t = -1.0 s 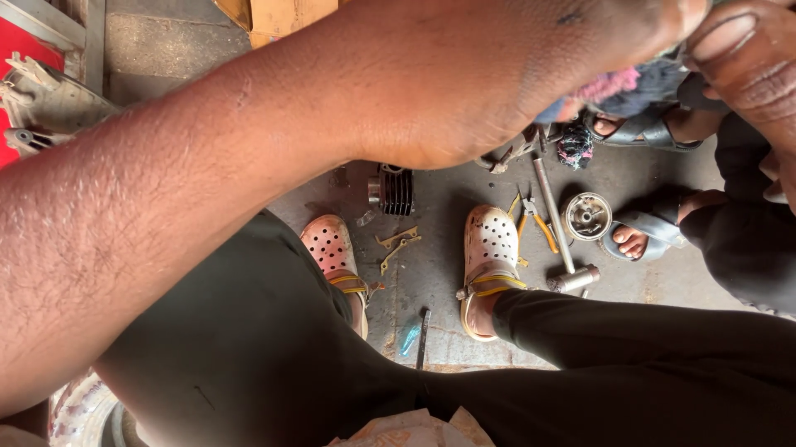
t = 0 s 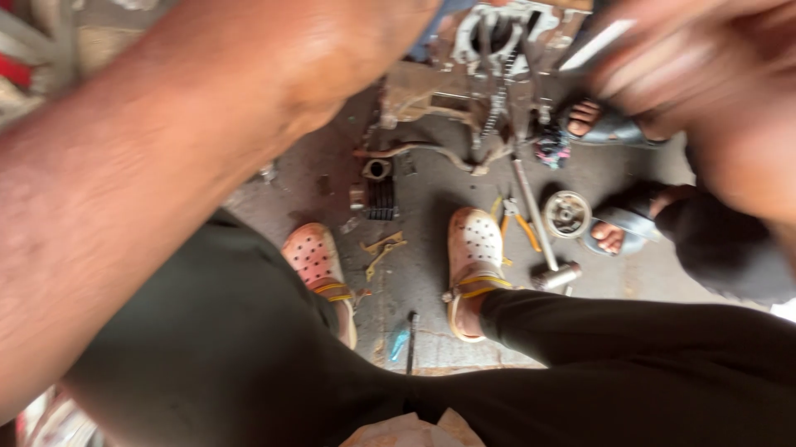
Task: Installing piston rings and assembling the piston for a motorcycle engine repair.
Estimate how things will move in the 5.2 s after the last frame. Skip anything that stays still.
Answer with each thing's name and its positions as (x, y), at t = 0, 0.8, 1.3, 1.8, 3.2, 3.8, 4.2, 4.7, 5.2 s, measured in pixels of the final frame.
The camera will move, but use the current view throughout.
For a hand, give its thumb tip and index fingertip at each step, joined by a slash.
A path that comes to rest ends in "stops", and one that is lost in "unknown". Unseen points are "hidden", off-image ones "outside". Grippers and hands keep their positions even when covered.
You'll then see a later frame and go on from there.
multicoloured cleaning rag: (435, 25) (471, 20) (487, 31) (504, 64) (502, 60) (504, 65) (500, 71) (495, 75) (489, 80)
thin metal scraper blade: (595, 46) (463, 279) (452, 275) (456, 278) (452, 273) (451, 271) (447, 271) stops
left hand: (345, 29)/(372, 66) outside outside/(489, 4) (521, 12)/(472, 72) (537, 58)/(496, 68) (529, 67)/(494, 55) (525, 80)/(502, 45) (520, 90)/(491, 52) (523, 97)/(490, 50)
right hand: (683, 154)/(644, 140) (471, 285)/(463, 263) (462, 286)/(455, 264) (465, 288)/(455, 269) (463, 284)/(456, 264) (464, 282)/(450, 267) (457, 280)/(448, 265) (457, 281)/(451, 262) (456, 279)/(444, 262)

